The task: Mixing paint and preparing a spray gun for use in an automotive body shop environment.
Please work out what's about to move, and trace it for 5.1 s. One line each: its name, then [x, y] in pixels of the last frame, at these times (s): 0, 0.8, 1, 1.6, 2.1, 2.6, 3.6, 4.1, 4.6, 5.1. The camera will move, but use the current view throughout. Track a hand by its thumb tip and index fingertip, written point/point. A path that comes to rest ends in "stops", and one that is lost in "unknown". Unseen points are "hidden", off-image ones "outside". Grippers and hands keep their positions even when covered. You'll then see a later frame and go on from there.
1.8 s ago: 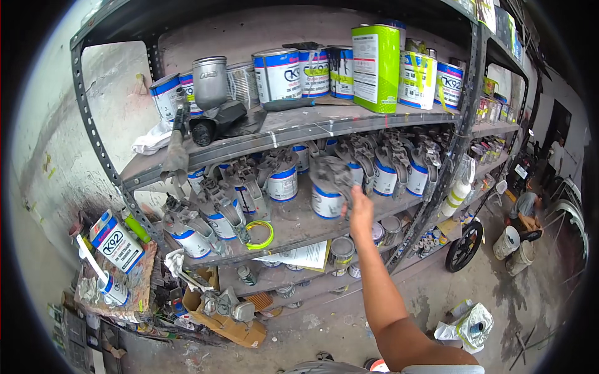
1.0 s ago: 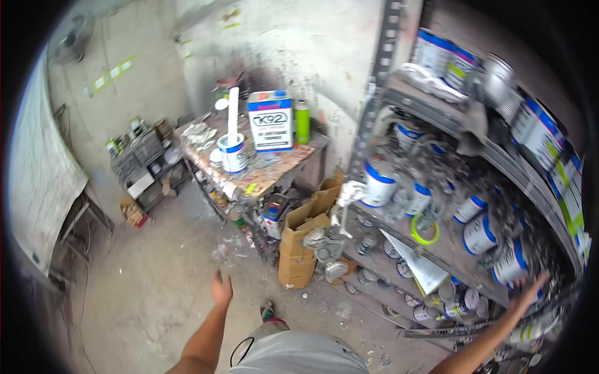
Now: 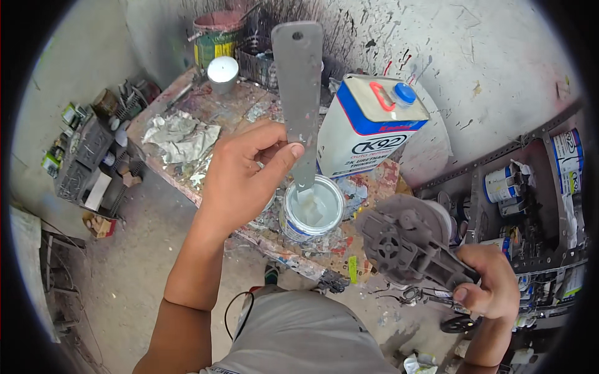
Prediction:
open can of pale paint: [313, 209] [313, 209] [313, 209] [313, 209] [313, 209] [313, 209] [313, 209] [313, 211] [319, 245] [321, 368]
flat metal stirring stick: [300, 108] [334, 84] [337, 87] [347, 123] [319, 146] [264, 122] [325, 157] [363, 145] [382, 288] outside
yellow tint can with mixing lid: [410, 240] [388, 206] [389, 206] [377, 239] [408, 291] [500, 342] hidden hidden hidden hidden
left hand: [295, 151]/[285, 151] [308, 143]/[300, 138] [310, 143]/[296, 146] [314, 162]/[308, 157] [316, 172]/[307, 171] [260, 138]/[257, 130] [311, 172]/[303, 169] [301, 252]/[300, 172] [304, 269]/[324, 209] [297, 367]/[338, 362]
right hand: [450, 299]/[462, 275] [440, 283]/[455, 251] [440, 280]/[451, 253] [468, 245]/[412, 248] [471, 312]/[437, 301] outside/[503, 366] [524, 351]/[528, 341] [340, 190]/[350, 193] [330, 273]/[327, 258] outside

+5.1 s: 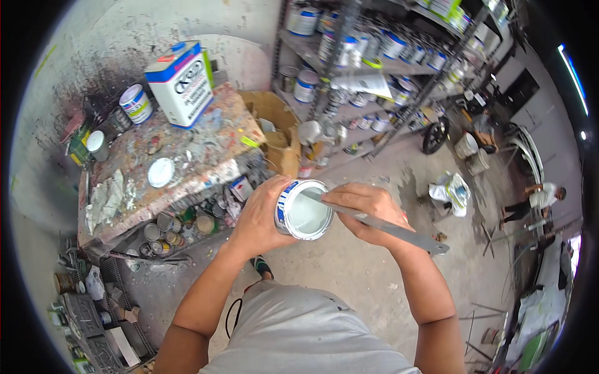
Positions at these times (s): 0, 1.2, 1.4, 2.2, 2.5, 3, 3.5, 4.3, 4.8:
open can of pale paint: [303, 209] [403, 286] [397, 290] [386, 290] [386, 290] [386, 291] [388, 291] [396, 284] [429, 279]
flat metal stirring stick: [374, 222] [457, 303] [434, 292] [421, 301] [420, 298] [420, 303] [423, 318] [437, 297] [486, 301]
left hand: [297, 234]/[290, 180] [395, 305]/[406, 268] [389, 309]/[401, 273] [378, 308]/[388, 274] unknown
right hand: [343, 208]/[327, 196] [437, 304]/[435, 297] [418, 294]/[420, 284] [407, 299]/[406, 290] [405, 299]/[404, 290] [397, 308]/[394, 299] [404, 312]/[402, 303] [440, 298]/[436, 290] [490, 306]/[489, 295]

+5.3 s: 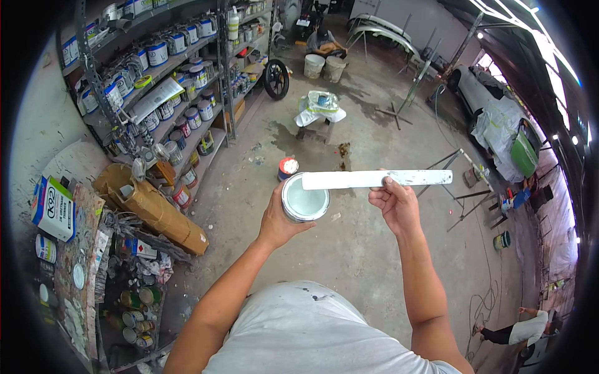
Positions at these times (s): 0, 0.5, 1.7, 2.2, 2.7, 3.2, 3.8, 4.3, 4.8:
open can of pale paint: [305, 198] [301, 230] [371, 200] [384, 148] [406, 124] [416, 111] [410, 87] [403, 64] [404, 72]
flat metal stirring stick: [376, 179] [345, 245] [396, 193] [406, 144] [430, 130] [444, 110] [427, 87] [411, 58] [407, 55]
left hand: [314, 224]/[289, 180] [305, 249]/[286, 208] [369, 218]/[367, 184] [382, 162]/[381, 133] [404, 134]/[404, 112] [419, 120]/[411, 103] [414, 95]/[405, 82] [409, 71]/[397, 61] [409, 77]/[400, 72]
right hand: [389, 178]/[377, 171] [324, 235]/[321, 224] [388, 201]/[387, 202] [398, 144]/[398, 147] [419, 127]/[417, 126] [446, 109]/[443, 109] [430, 87]/[427, 87] [414, 56]/[410, 56] [409, 53]/[404, 54]

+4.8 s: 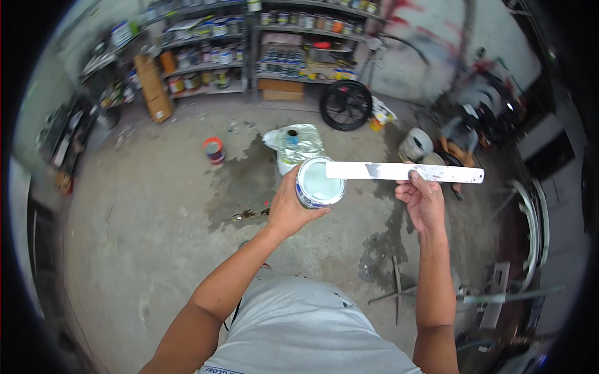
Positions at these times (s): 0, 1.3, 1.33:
open can of pale paint: [320, 183] [88, 228] [86, 227]
flat metal stirring stick: [404, 172] [88, 181] [84, 180]
left hand: [326, 211]/[299, 165] [98, 232]/[80, 232] [97, 231]/[79, 232]
right hand: [415, 171]/[404, 163] [86, 184]/[87, 186] [82, 182]/[84, 184]

